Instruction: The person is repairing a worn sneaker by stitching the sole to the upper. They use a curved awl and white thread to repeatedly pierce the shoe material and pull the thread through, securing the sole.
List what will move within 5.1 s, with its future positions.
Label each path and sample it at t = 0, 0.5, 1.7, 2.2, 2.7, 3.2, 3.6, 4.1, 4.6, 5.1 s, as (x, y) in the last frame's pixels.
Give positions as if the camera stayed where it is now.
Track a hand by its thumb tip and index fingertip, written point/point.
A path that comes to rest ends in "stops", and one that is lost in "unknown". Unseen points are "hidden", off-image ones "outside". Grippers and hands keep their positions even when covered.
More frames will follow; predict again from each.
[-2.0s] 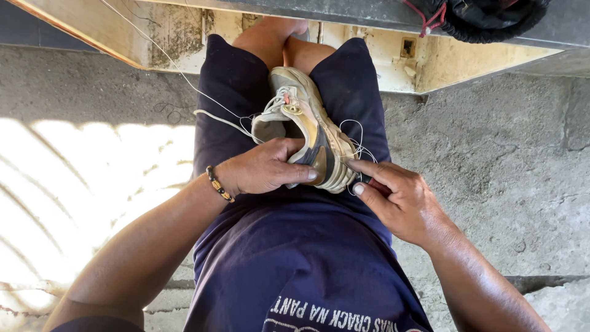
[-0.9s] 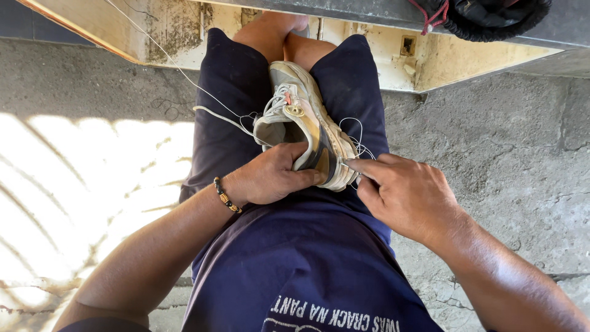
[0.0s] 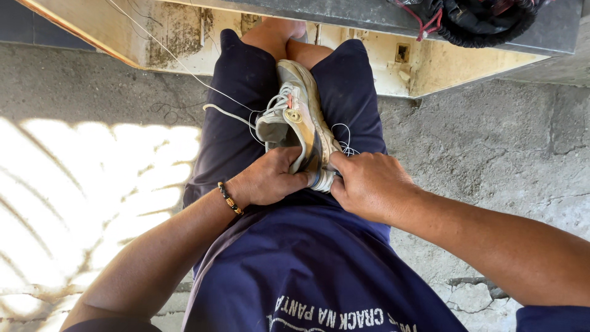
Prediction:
worn white and tan sneaker: (300, 126) (300, 124) (305, 128) (308, 129) (305, 127) (298, 125) (304, 125) (304, 125) (305, 119) (290, 103)
stitching awl with dark handle: hidden hidden (347, 157) (370, 157) (384, 164) (349, 167) (359, 152) (361, 159) (381, 174) (441, 195)
white stitching thread: (345, 142) (345, 142) (352, 128) (357, 141) (358, 155) (268, 127) (272, 125) (351, 140) (359, 156) (388, 163)
left hand: (311, 177)/(299, 177) (307, 176)/(299, 176) (308, 153)/(313, 151) (302, 151)/(313, 150) (303, 139)/(290, 145) (240, 115)/(225, 119) (253, 112)/(247, 103) (282, 119)/(286, 114) (324, 152)/(328, 138) (345, 158)/(343, 168)
right hand: (335, 182)/(340, 173) (328, 182)/(333, 172) (339, 164)/(355, 157) (347, 166)/(386, 156) (384, 167)/(373, 166) (324, 174)/(341, 156) (352, 154)/(348, 141) (354, 163)/(348, 148) (372, 192)/(350, 174) (428, 218)/(407, 171)

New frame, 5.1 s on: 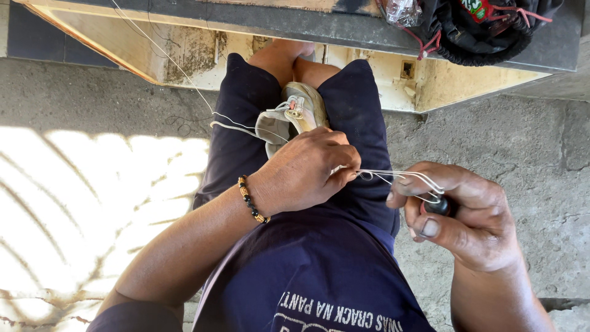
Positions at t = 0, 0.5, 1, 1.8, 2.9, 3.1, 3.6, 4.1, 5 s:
worn white and tan sneaker: (297, 118) (309, 138) (309, 138) (309, 138) (309, 138) (309, 138) (309, 138) (306, 138) (303, 138)
stitching awl with dark handle: (437, 205) (399, 191) (374, 167) (412, 155) (467, 125) (422, 139) (362, 158) (352, 171) (351, 170)
white stitching thread: (387, 174) (379, 141) (419, 122) (392, 123) (383, 128) (375, 140) (344, 160) (340, 166) (273, 143)
left hand: (348, 170)/(346, 179) (361, 128)/(361, 130) (394, 125)/(391, 131) (367, 142)/(362, 148) (285, 101)/(288, 103) (274, 148)/(287, 142) (268, 150)/(270, 153) (286, 152)/(274, 159) (263, 134)/(239, 141)
right hand: (425, 226)/(406, 182) (370, 194)/(379, 145) (350, 165)/(352, 145) (376, 158)/(397, 111) (438, 118)/(441, 114) (404, 133)/(416, 107) (344, 163)/(345, 168) (323, 179)/(356, 170) (320, 176)/(348, 172)

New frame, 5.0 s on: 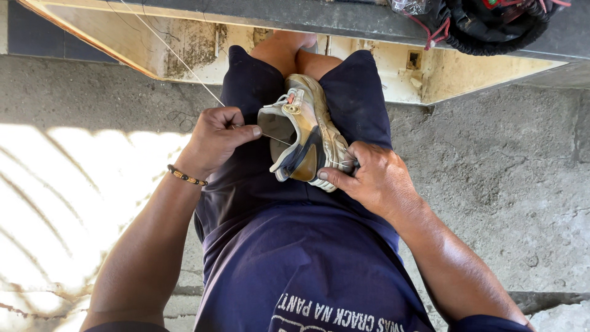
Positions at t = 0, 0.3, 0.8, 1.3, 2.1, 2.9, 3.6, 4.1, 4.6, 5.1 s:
worn white and tan sneaker: (305, 134) (305, 133) (320, 132) (318, 132) (313, 131) (309, 126) (319, 133) (318, 135) (323, 135) (316, 135)
stitching awl with dark handle: (355, 166) (363, 168) (375, 171) (364, 182) hidden hidden (362, 150) (357, 159) (361, 160) (388, 165)
white stitching thread: (275, 139) (274, 136) (379, 155) (379, 155) (379, 155) (379, 155) (297, 137) (227, 104) (232, 102) (365, 156)
left hand: (264, 129)/(240, 138) (260, 129)/(251, 123) (333, 182)/(318, 174) (326, 174)/(316, 173) (324, 176)/(315, 175) (321, 171)/(310, 170) (294, 136)/(293, 130) (309, 148)/(322, 145) (318, 151)/(323, 149) (305, 147)/(299, 154)
right hand: (323, 172)/(352, 168) (333, 176)/(350, 163) (380, 179)/(368, 160) (361, 186)/(350, 164) (354, 185)/(356, 182) (336, 184)/(343, 177) (361, 156)/(377, 149) (353, 162)/(366, 157) (353, 164)/(378, 159) (384, 174)/(377, 172)

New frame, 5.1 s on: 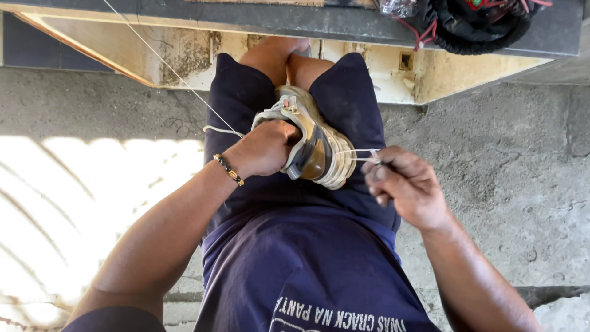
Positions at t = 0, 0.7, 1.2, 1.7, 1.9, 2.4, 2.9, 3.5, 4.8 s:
worn white and tan sneaker: (309, 136) (304, 136) (304, 136) (304, 136) (289, 119) (301, 134) stops
stitching awl with dark handle: (380, 163) (361, 162) (360, 160) (390, 182) (446, 197) (375, 140) (498, 175) (366, 157) (353, 169)
white stitching thread: (358, 155) (258, 138) (267, 137) (360, 159) (409, 158) (372, 126) (407, 110) (362, 147) (360, 156)
left hand: (299, 148)/(293, 155) (250, 120)/(234, 126) (252, 120)/(248, 108) (333, 158)/(338, 145) (369, 152)/(361, 159) (357, 103)/(367, 99) (364, 145)/(358, 150) (287, 118)/(269, 138) (282, 144)/(258, 145)
right hand: (376, 172)/(369, 170) (352, 165)/(351, 152) (358, 162)/(352, 148) (390, 175)/(367, 170) (461, 209)/(433, 171) (348, 142)/(361, 162) (459, 175)/(450, 155) (354, 158)/(348, 138) (320, 170)/(349, 164)

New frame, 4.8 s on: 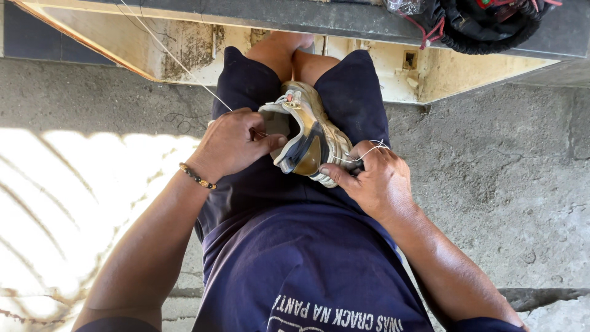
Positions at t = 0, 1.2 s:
white stitching thread: (364, 154) (254, 131)
left hand: (286, 140)/(261, 142) (245, 111)/(242, 107)
right hand: (324, 167)/(353, 162) (337, 176)/(348, 166)

